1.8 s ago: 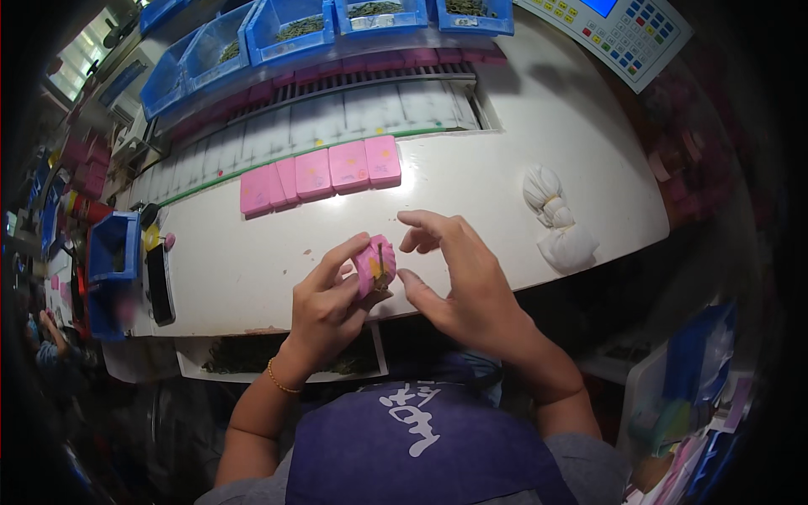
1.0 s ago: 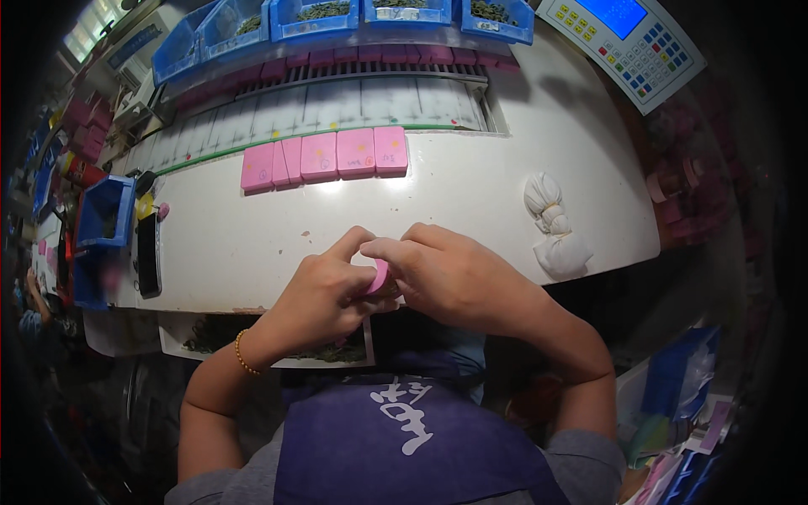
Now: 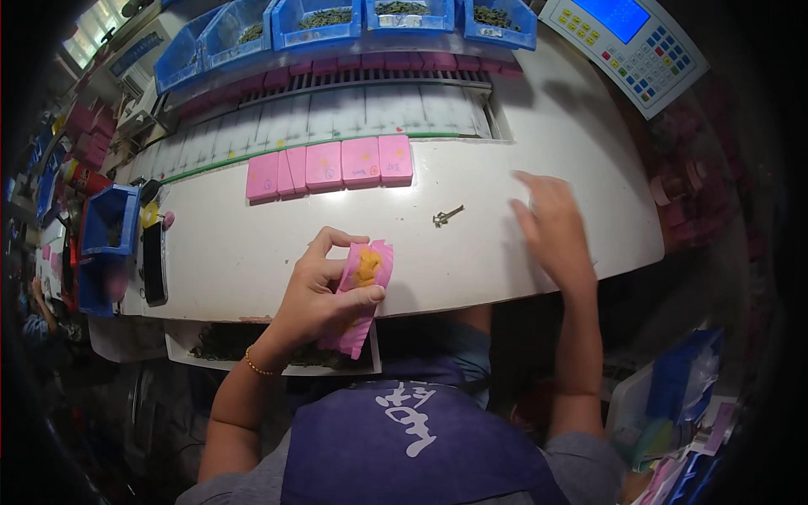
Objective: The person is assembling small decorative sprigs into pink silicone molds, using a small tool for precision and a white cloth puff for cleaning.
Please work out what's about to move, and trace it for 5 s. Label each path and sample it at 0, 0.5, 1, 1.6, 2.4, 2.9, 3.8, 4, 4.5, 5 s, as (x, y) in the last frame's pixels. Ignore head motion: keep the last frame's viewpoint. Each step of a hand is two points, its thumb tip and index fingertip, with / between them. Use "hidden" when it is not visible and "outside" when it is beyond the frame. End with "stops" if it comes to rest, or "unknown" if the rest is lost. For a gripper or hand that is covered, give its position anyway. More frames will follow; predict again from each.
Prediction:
pink silicone mold with yellow interior: (360, 290) (370, 309) (378, 278) (375, 252) (418, 276) (421, 293) (396, 285) (390, 287) (273, 236) (264, 185)
small dark green sprig: (446, 216) (446, 216) (446, 216) (446, 216) (446, 216) (446, 216) (446, 216) (446, 216) (446, 216) (456, 228)
white knotted cloth puff: (502, 245) (415, 255) (418, 243) (445, 302) (542, 259) stops
left hand: (383, 296)/(376, 282) (393, 285)/(388, 270) (406, 283)/(403, 238) (356, 224)/(385, 228) (404, 285)/(404, 260) (406, 307)/(407, 280) (401, 294)/(397, 268) (389, 293)/(381, 262) (279, 247)/(266, 232) (274, 192)/(256, 178)
right hand: (521, 212)/(519, 180) (451, 291)/(421, 264) (425, 284)/(398, 251) (471, 333)/(435, 300) (420, 289)/(421, 256) (422, 300)/(420, 272) (442, 281)/(434, 258) (472, 255)/(461, 243) (474, 220)/(475, 206) (478, 241)/(479, 238)

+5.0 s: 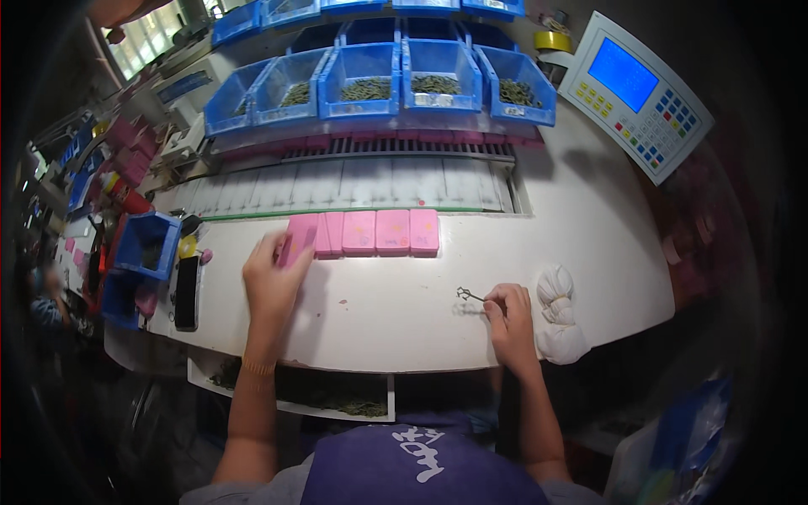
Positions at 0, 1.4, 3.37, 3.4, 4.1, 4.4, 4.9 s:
pink silicone mold with yellow interior: (297, 245) (194, 184) (194, 184) (194, 184) (194, 184) hidden hidden
small dark green sprig: (468, 295) (405, 310) hidden hidden hidden hidden hidden
white knotted cloth puff: (559, 316) (559, 316) (554, 296) (557, 298) (564, 280) stops
pink silicone mold with blue interior: (424, 231) (424, 231) (424, 231) (424, 231) (437, 308) (414, 333) (411, 349)
left hand: (305, 252)/(288, 236) (411, 321)/(416, 324) (254, 117)/(252, 121) (285, 139)/(283, 134) (443, 342)/(437, 269) (430, 359)/(422, 314) (419, 369)/(415, 330)
right hand: (488, 306)/(490, 303) (415, 346)/(420, 334) (545, 319)/(551, 299) (549, 317)/(555, 296) (455, 309)/(436, 289) (440, 338)/(433, 308) (424, 371)/(423, 332)

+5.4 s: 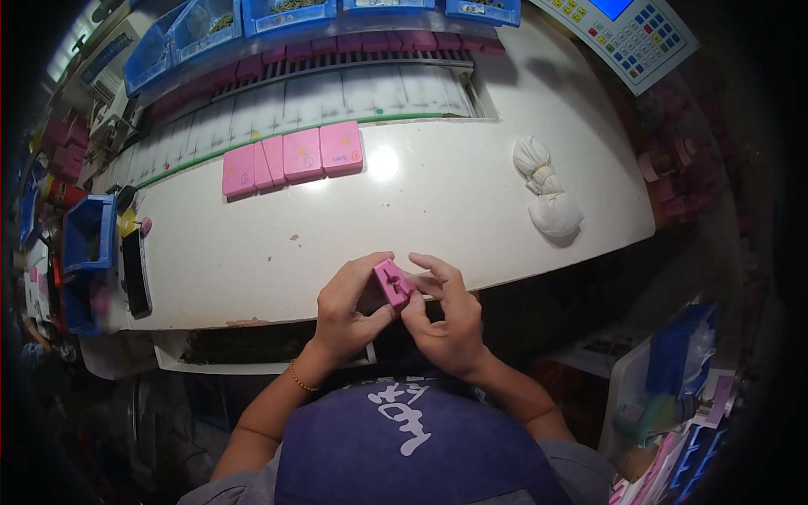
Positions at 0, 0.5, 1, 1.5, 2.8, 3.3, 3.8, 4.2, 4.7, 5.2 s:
pink silicone mold with blue interior: (393, 284) (390, 281) (407, 282) (401, 278) (386, 275) (371, 271) (366, 286) (375, 294) (380, 291) (395, 277)
branching dark green sprig: hidden hidden hidden hidden (384, 279) (347, 251) (357, 254) (370, 276) (380, 267) (403, 264)
left hand: (396, 300)/(386, 255) (400, 298)/(388, 255) (398, 301)/(411, 255) (397, 299)/(401, 251) (391, 303)/(384, 255) (313, 260)/(367, 229) (315, 228)/(386, 249) (348, 235)/(390, 270) (355, 236)/(397, 263) (414, 298)/(413, 281)
right hand: (407, 300)/(411, 256) (409, 293)/(400, 270) (427, 287)/(419, 275) (416, 268)/(414, 234) (423, 276)/(401, 247) (423, 321)/(417, 277) (406, 312)/(405, 284) (404, 273)/(393, 252) (402, 255)/(401, 255) (421, 222)/(407, 247)

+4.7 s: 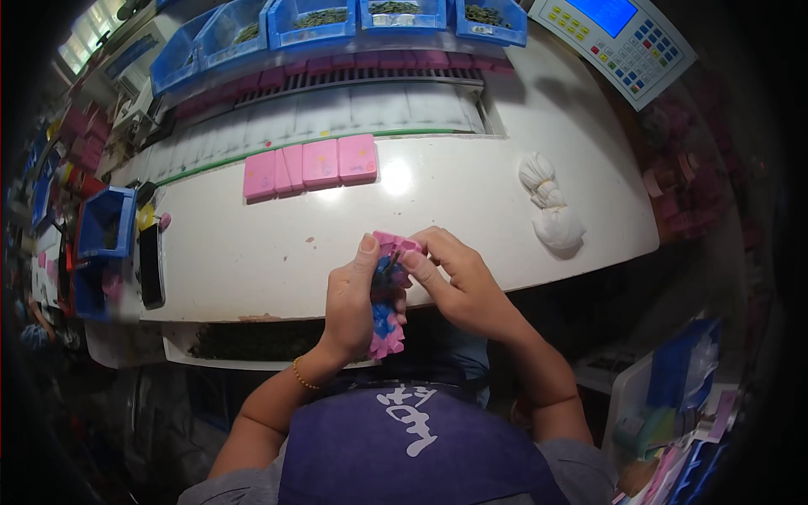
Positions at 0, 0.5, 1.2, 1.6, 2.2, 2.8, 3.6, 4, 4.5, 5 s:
white knotted cloth puff: (549, 202) (549, 202) (549, 202) (549, 202) (549, 202) (549, 202) (549, 202) (542, 191) (400, 259) (386, 318)
pink silicone mold with blue interior: (389, 293) (424, 281) (440, 265) (452, 276) (410, 283) (378, 279) (363, 277) (348, 277) (374, 301) (359, 274)
branching dark green sprig: (390, 269) (412, 267) (409, 271) (414, 278) (420, 260) (421, 234) (434, 206) stops
left hand: (368, 239)/(407, 267) (421, 300)/(420, 284) (403, 289)/(410, 268) (408, 293)/(412, 272) (402, 285)/(402, 260) (373, 279)/(370, 260) (309, 229)/(365, 239) (319, 226)/(369, 229) (338, 238)/(387, 248) (331, 232)/(374, 251)
right hand: (411, 258)/(410, 260) (430, 228)/(416, 251) (427, 226)/(417, 242) (417, 255)/(422, 258) (427, 234)/(427, 244) (432, 215)/(434, 219) (359, 330)/(349, 336) (546, 214)/(544, 177) (403, 296)/(376, 273) (423, 345)/(378, 319)

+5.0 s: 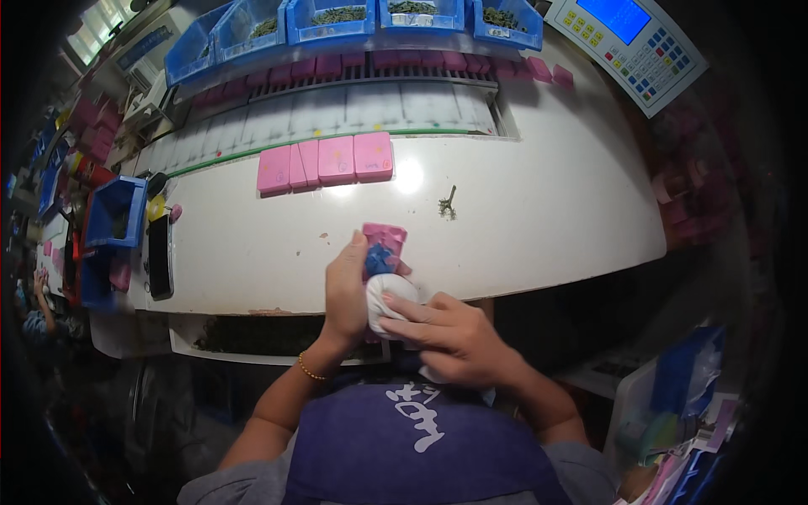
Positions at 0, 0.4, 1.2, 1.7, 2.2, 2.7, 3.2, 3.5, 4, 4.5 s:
white knotted cloth puff: (404, 313) (547, 224) stops
pink silicone mold with blue interior: (383, 268) (399, 254) (397, 265) (282, 238) (255, 109) (209, 124) stops
branching dark green sprig: (448, 205) (448, 205) (448, 205) (455, 202) (453, 227) (409, 219) (383, 239) (385, 242) (378, 239) (372, 240)
left hand: (347, 227)/(389, 247) (355, 231)/(403, 246) (369, 263)/(372, 241) (296, 247)/(274, 217) (266, 116)/(248, 109) (377, 254)/(382, 239) (391, 251)/(400, 248) (393, 256)/(401, 254) (390, 251)/(396, 256) (381, 251)/(392, 254)
right hand: (434, 342)/(392, 315) (469, 284)/(474, 233) (456, 256)/(450, 238) (467, 203)/(468, 197) (468, 224)/(471, 215) (427, 234)/(432, 229) (407, 269)/(417, 254) (405, 269)/(409, 262) (403, 279)/(394, 298) (377, 315)/(383, 310)

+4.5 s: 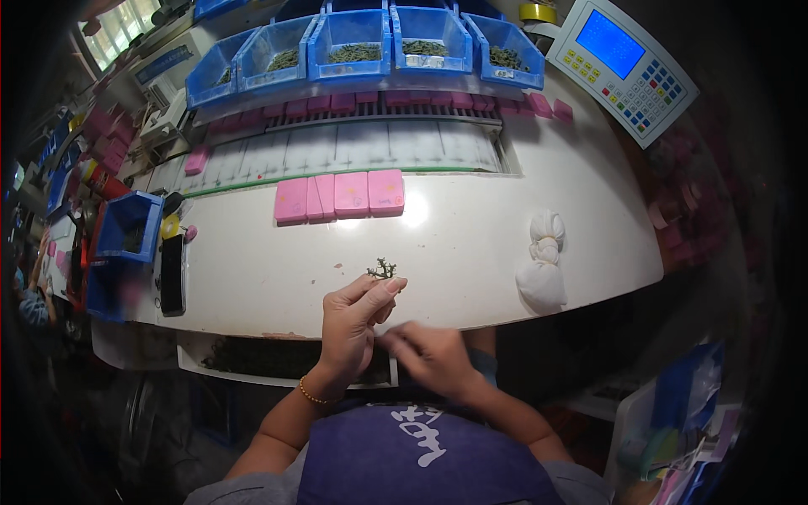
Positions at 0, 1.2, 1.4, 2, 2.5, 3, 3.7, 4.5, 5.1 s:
white knotted cloth puff: (544, 259) (544, 259) (544, 259) (544, 259) (542, 258) (541, 257) (576, 241) stops
branching dark green sprig: (384, 271) (420, 257) (424, 246) hidden hidden hidden hidden hidden hidden
pink rectangular silicone mold: (385, 192) (385, 192) (385, 192) (385, 192) (385, 192) (385, 192) (393, 167) (375, 289) (402, 299)
left hand: (393, 282)/(402, 285) (407, 296)/(415, 290) (390, 284)/(395, 278) (280, 218)/(266, 201) (289, 234)/(273, 210) (291, 220)/(279, 198) (397, 193)/(384, 151) (381, 291)/(357, 249) (427, 325)/(405, 274)
right hand: (386, 342)/(392, 337) (433, 280)/(440, 269) (438, 271)/(445, 260) (458, 49)/(462, 50) (427, 31)/(430, 30) (542, 264)/(552, 234) (426, 261)/(447, 220) (399, 289)/(394, 272) (431, 287)/(425, 262)

